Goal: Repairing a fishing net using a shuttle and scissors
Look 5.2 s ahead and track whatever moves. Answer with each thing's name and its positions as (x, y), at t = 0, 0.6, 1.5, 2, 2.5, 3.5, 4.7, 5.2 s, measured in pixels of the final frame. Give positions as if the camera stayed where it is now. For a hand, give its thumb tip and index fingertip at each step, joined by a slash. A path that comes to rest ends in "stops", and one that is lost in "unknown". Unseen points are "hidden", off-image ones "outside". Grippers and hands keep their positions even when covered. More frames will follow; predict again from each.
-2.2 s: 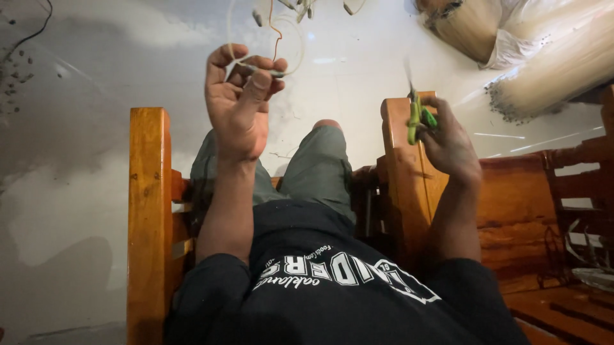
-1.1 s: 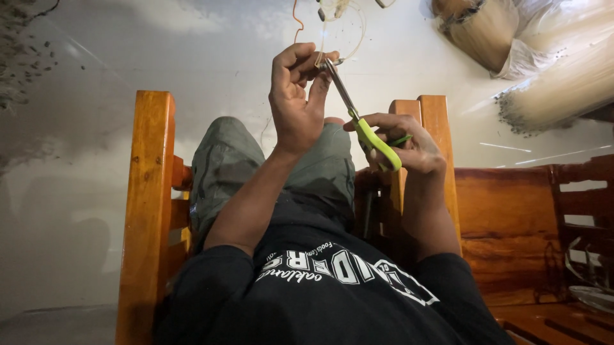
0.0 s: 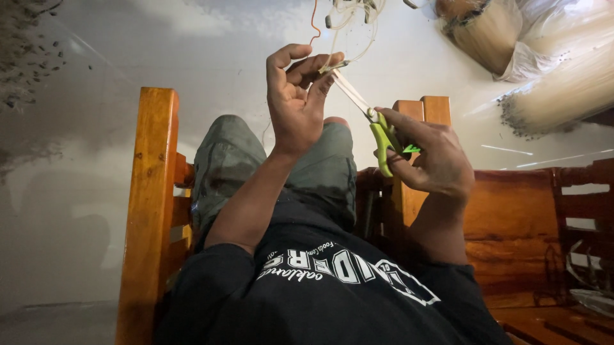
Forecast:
green-handled scissors: (374, 119) (378, 117) (525, 65) (514, 63) (511, 68) (556, 90) (547, 84) (552, 85)
green netting shuttle: (411, 149) (413, 153) (482, 102) (481, 104) (475, 108) (492, 123) (488, 120) (495, 122)
fishing net line with sinkers: (337, 65) (345, 69) (438, 78) (419, 82) (414, 95) (441, 98) (435, 98) (435, 99)
left hand: (331, 75)/(310, 54) (331, 83)/(325, 65) (435, 85)/(439, 21) (369, 29)/(377, 13) (380, 85)/(383, 57) (412, 95)/(403, 76) (379, 76)/(400, 69) (390, 76)/(406, 53)
right hand: (391, 153)/(377, 109) (391, 150)/(386, 105) (447, 77)/(481, 62) (437, 78)/(475, 60) (434, 81)/(468, 66) (472, 93)/(503, 80) (462, 93)/(494, 77) (460, 95)/(500, 78)

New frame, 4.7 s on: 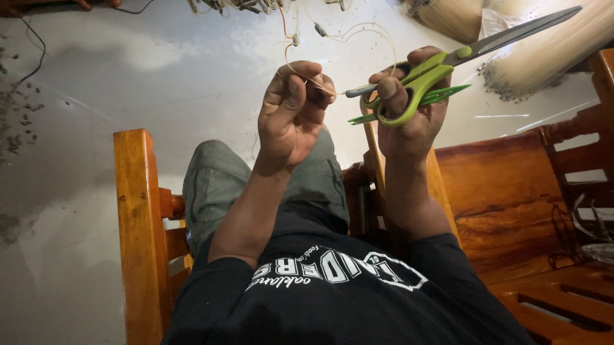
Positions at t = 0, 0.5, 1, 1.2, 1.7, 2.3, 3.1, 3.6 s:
green-handled scissors: (456, 57) (461, 57) (455, 55) (456, 57) (424, 45) (393, 128) (304, 145) (304, 145)
green netting shuttle: (416, 102) (422, 101) (421, 100) (419, 101) (415, 87) (417, 132) (412, 85) (67, 78)
fishing net line with sinkers: (359, 91) (360, 92) (359, 94) (357, 95) (330, 77) (202, 59) (137, 54) (105, 91)
left hand: (299, 81)/(317, 71) (312, 79)/(319, 55) (319, 94)/(316, 62) (345, 113)/(328, 60) (327, 99)/(307, 70) (193, 77)/(181, 63) (98, 59)/(112, 46) (125, 132)/(97, 78)
right hand: (384, 80)/(412, 59) (384, 83)/(416, 59) (384, 80)/(411, 59) (381, 84)/(411, 60) (371, 78)/(394, 54) (411, 145)/(412, 128) (404, 94)/(407, 86) (64, 101)/(51, 54)

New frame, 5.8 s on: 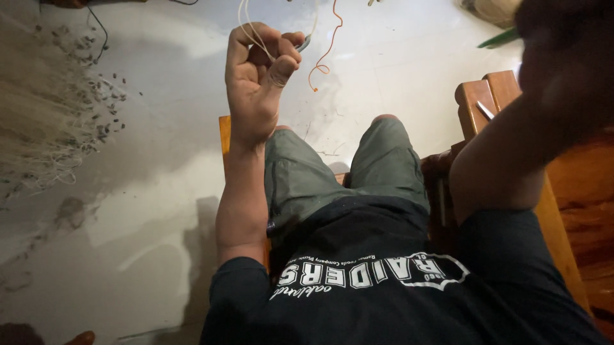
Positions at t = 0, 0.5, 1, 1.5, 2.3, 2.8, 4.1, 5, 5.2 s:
green netting shuttle: (508, 36) (512, 32) (518, 26) (525, 17) (377, 46) (363, 48) (374, 51) (402, 41) (411, 39)
fishing net line with sinkers: (302, 44) (299, 45) (298, 47) (314, 57) (308, 60) (297, 50) (325, 65) (320, 66) (320, 65)
left hand: (291, 57)/(276, 40) (281, 54)/(270, 33) (281, 55)/(268, 33) (304, 67)/(288, 53) (309, 65)/(274, 49) (287, 64)/(258, 54) (319, 75)/(298, 64) (317, 78)/(300, 72) (319, 78)/(301, 71)

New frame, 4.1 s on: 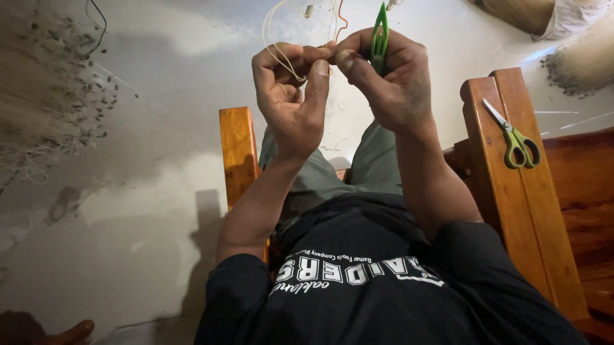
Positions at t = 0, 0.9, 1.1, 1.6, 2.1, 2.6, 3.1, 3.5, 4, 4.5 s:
green netting shuttle: (380, 42) (409, 31) (418, 30) (312, 102) (342, 91) (405, 35) (470, 116) (361, 135) (357, 131) (428, 170)
fishing net line with sinkers: (328, 56) (324, 56) (323, 56) (313, 58) (319, 51) (319, 51) (310, 45) (322, 48) (322, 56) (294, 41)
left hand: (322, 66)/(300, 54) (321, 68)/(303, 62) (322, 69)/(303, 61) (330, 66)/(307, 50) (313, 53)/(293, 46) (319, 55)/(300, 51) (310, 44)/(292, 42) (323, 51)/(306, 48) (325, 57)/(311, 51) (296, 42)/(285, 40)
right hand: (343, 56)/(341, 53) (361, 29)/(358, 15) (351, 36)/(359, 26) (317, 145)/(313, 119) (351, 96)/(343, 88) (406, 38)/(386, 12) (464, 125)/(464, 114) (349, 140)/(347, 156) (348, 135)/(363, 149) (410, 144)/(419, 161)

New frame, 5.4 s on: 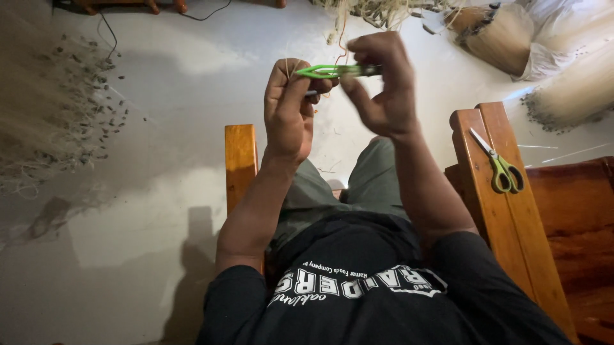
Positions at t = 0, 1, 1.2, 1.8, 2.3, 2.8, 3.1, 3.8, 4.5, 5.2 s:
green netting shuttle: (341, 71) (395, 148) (370, 200) (372, 229) (364, 69) (315, 68) (387, 112) (388, 202) (353, 216) (380, 168)
fishing net line with sinkers: (311, 92) (303, 74) (308, 73) (320, 76) (301, 86) (303, 85) (309, 81) (311, 78) (344, 80) (397, 84)
left hand: (308, 74)/(308, 75) (292, 62)/(294, 65) (308, 67)/(303, 71) (331, 81)/(311, 67) (291, 64)/(297, 75) (307, 74)/(309, 78) (310, 68)/(313, 79) (297, 66)/(298, 74) (328, 94)/(334, 82) (375, 112)/(370, 86)
right hand: (344, 77)/(348, 49) (383, 156)/(378, 149) (357, 202)/(348, 195) (346, 223)/(335, 208) (368, 69)/(367, 53) (315, 89)/(319, 51) (422, 107)/(404, 72) (373, 197)/(364, 194) (335, 212)/(326, 206) (401, 171)/(374, 173)

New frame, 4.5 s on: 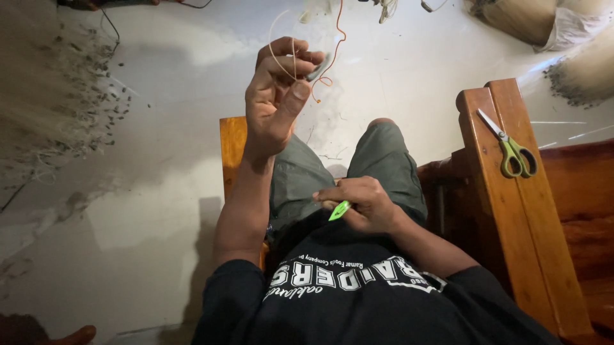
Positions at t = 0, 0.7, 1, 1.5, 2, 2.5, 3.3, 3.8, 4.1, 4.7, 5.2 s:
green netting shuttle: (342, 209) (372, 157) (421, 102) (426, 67) (599, 197) (383, 130) (471, 94) (394, 142) (385, 164) (413, 205) (388, 225)
fishing net line with sinkers: (319, 67) (375, 69) (441, 82) (453, 79) (399, 80) (379, 76) (386, 72) (381, 60) (381, 59) (366, 57) (366, 66)
left hand: (303, 84)/(308, 70) (352, 101)/(347, 72) (403, 108)/(406, 85) (415, 98)/(416, 90) (410, 109)/(377, 84) (395, 104)/(351, 80) (369, 90)/(367, 78) (359, 74)/(357, 68) (361, 71)/(359, 68) (342, 69)/(341, 65) (344, 80)/(343, 73)
right hand: (324, 204)/(315, 199) (391, 161)/(366, 162) (428, 102)/(421, 100) (430, 80)/(438, 64) outside (393, 137)/(376, 136) (468, 107)/(454, 100) (397, 149)/(389, 140) (388, 164)/(394, 159) (392, 198)/(379, 192) (373, 218)/(361, 211)

